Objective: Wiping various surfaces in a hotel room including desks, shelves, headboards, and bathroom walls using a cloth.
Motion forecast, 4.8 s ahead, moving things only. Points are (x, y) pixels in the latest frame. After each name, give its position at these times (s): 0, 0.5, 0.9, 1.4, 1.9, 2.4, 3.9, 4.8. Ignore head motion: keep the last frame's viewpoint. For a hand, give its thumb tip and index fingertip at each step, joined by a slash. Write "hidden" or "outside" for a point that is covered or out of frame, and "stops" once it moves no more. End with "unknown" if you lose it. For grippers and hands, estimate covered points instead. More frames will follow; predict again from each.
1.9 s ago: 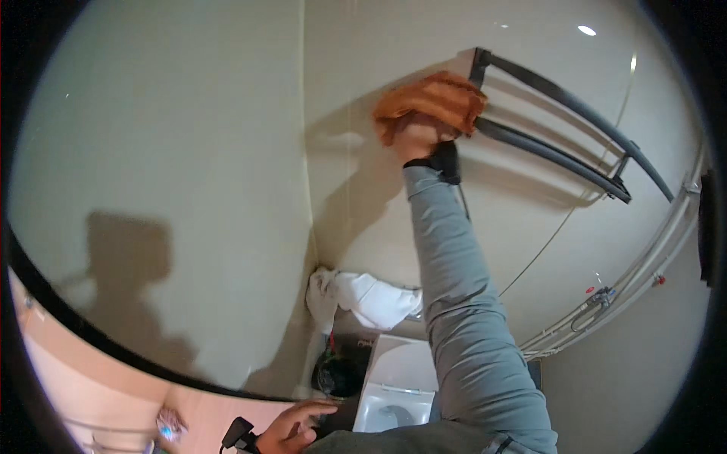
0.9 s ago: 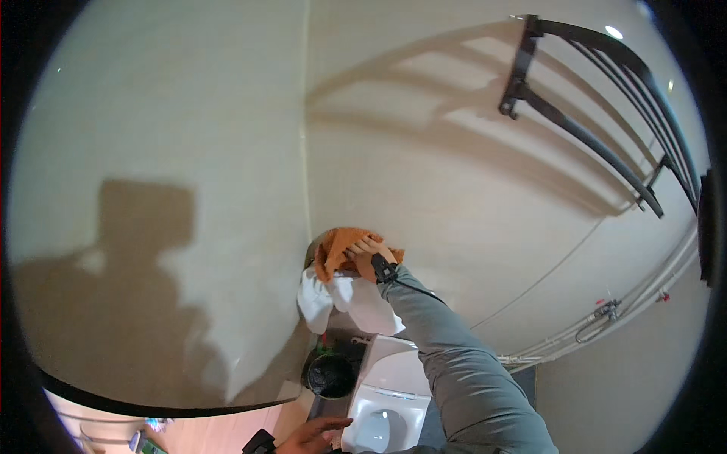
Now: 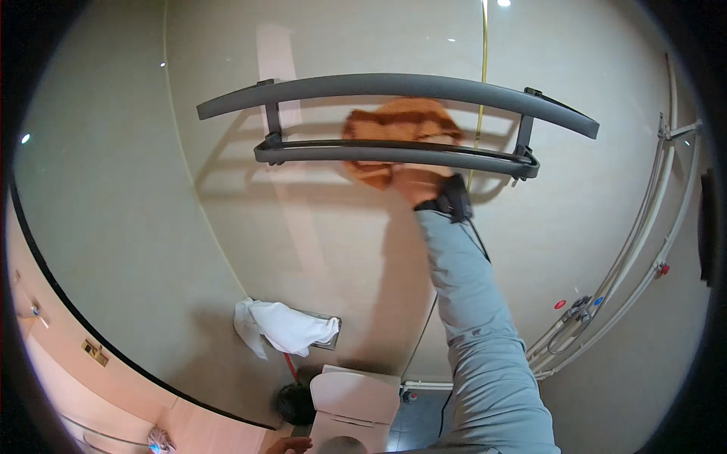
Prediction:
orange cleaning cloth: (402, 132) (382, 183) (316, 295) (448, 196) (373, 296) (432, 250) (563, 63) (550, 199)
left hand: (293, 449)/(305, 440) outside outside outside outside (424, 423)/(420, 418) (496, 295)/(489, 286) (546, 274)/(533, 266)
right hand: (401, 148)/(408, 133) (356, 200)/(363, 184) (329, 304)/(325, 293) (453, 214)/(453, 202) (399, 304)/(397, 299) (444, 265)/(445, 264) (557, 61)/(561, 38) (552, 212)/(554, 190)

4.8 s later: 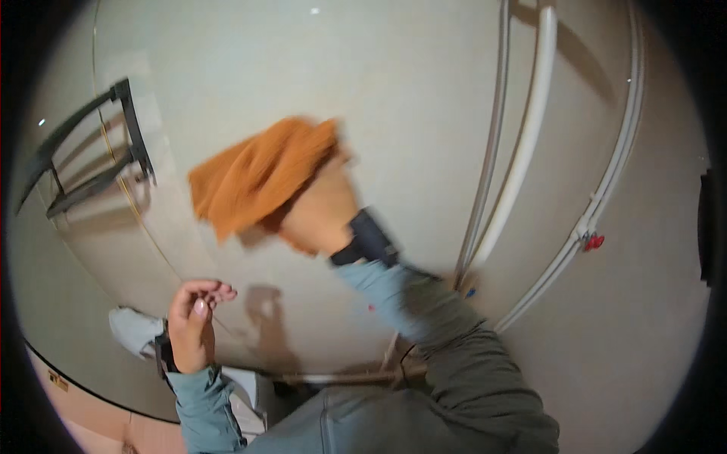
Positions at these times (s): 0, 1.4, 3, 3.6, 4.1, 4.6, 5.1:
orange cleaning cloth: (266, 176) (273, 340) (346, 339) (426, 324) (546, 169) (435, 340) (510, 273)
left hand: (199, 301)/(212, 283) (136, 367)/(145, 364) (210, 391)/(219, 392) (254, 367)/(263, 370) (357, 354)/(365, 350) (414, 365)/(416, 364) (438, 356)/(442, 354)
right hand: (276, 194)/(274, 159) (252, 343)/(259, 341) (341, 334)/(338, 332) (448, 312)/(436, 305) (506, 213)/(519, 191) (430, 337)/(431, 328) (495, 268)/(497, 258)

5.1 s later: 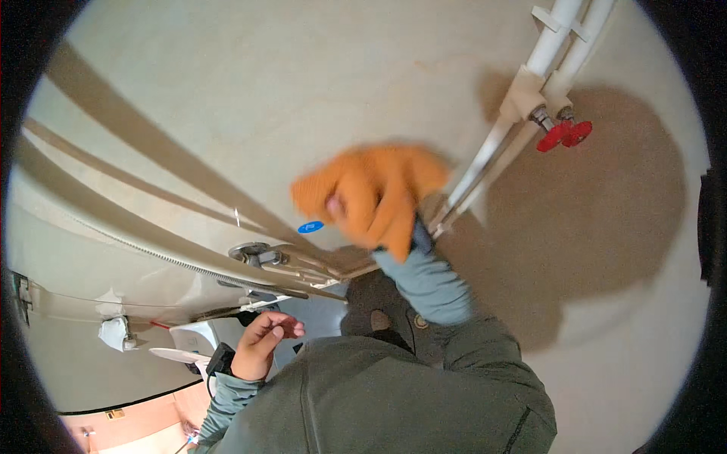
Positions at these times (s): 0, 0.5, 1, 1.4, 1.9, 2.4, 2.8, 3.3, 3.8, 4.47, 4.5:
orange cleaning cloth: (373, 191) (418, 226) (404, 229) outside outside hidden (112, 78) (391, 212) hidden hidden hidden
left hand: (279, 329)/(290, 322) (289, 338)/(298, 330) (278, 346)/(286, 340) (264, 346)/(280, 335) (139, 387)/(146, 341) (155, 424)/(155, 360) (170, 395)/(172, 359) (179, 381)/(195, 354) (328, 348)/(352, 327) (543, 259)/(551, 254) (551, 260)/(559, 255)
right hand: (332, 191)/(338, 169) (399, 221)/(404, 216) (403, 211)/(393, 207) (307, 29)/outside outside unknown

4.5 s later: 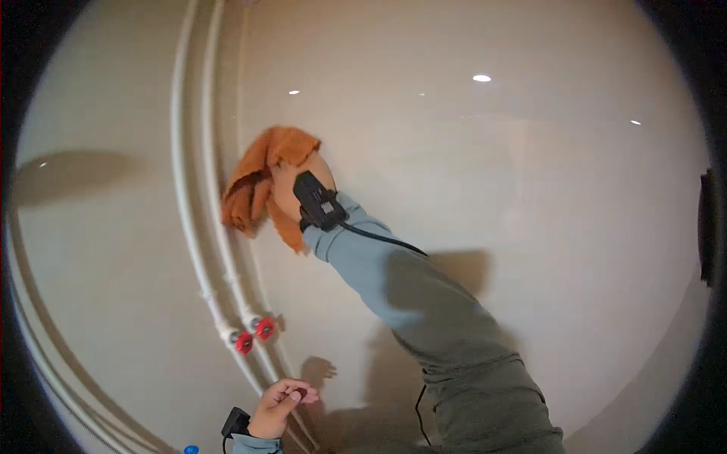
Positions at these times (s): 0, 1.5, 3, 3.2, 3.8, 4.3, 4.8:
orange cleaning cloth: (266, 174) (343, 404) (475, 424) (563, 429) (328, 424) (410, 435) (664, 349)
left hand: (295, 392)/(305, 387) outside (399, 453)/(402, 453) outside outside outside outside
right hand: (271, 165)/(268, 163) (324, 411)/(321, 395) (470, 422)/(472, 417) (530, 415)/(536, 417) (307, 419)/(310, 417) (394, 427)/(396, 426) (663, 342)/(663, 337)

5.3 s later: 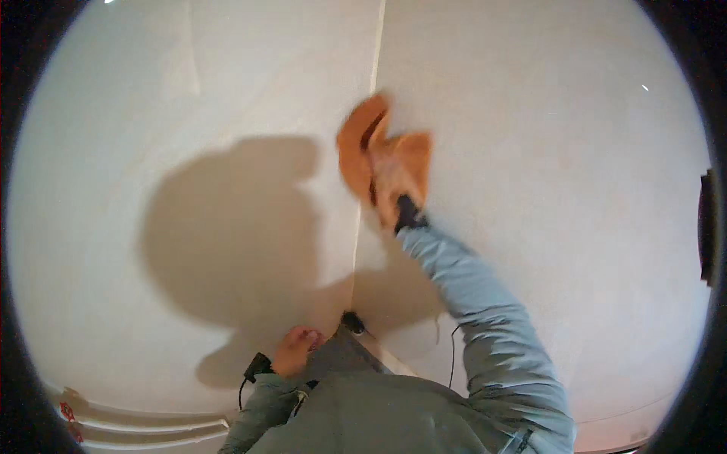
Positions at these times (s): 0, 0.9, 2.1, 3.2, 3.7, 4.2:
orange cleaning cloth: (381, 148) hidden (580, 349) (580, 394) (564, 334) (613, 426)
left hand: (314, 330)/(318, 332) (479, 305)/(484, 306) (406, 281)/(413, 295) (439, 319)/(438, 325) (478, 391)/(474, 387) (544, 390)/(543, 384)

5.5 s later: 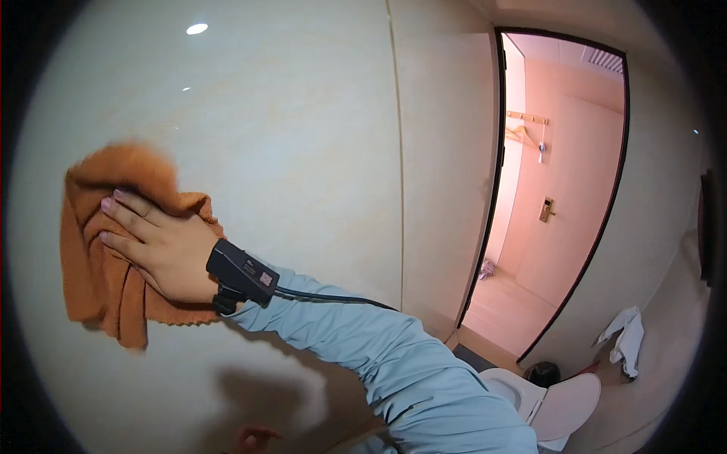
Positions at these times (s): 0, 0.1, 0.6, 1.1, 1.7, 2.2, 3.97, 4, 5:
orange cleaning cloth: (127, 244) (174, 223) (457, 123) (408, 167) (441, 212) (376, 318) (444, 159) (448, 155) (395, 170)
left hand: (252, 438)/(265, 431) (269, 423)/(282, 414) (365, 355)/(370, 350) (365, 356)/(372, 352) (368, 378)/(377, 375) (381, 365)/(389, 366) (459, 243)/(458, 244) (459, 242)/(457, 243) (427, 269)/(426, 271)
right hand: (137, 250)/(122, 217) (181, 214)/(172, 187) (440, 118)/(442, 110) (413, 171)/(384, 169) (422, 222)/(421, 221) (365, 322)/(359, 331) (446, 161)/(438, 150) (448, 153)/(443, 143) (396, 175)/(381, 157)

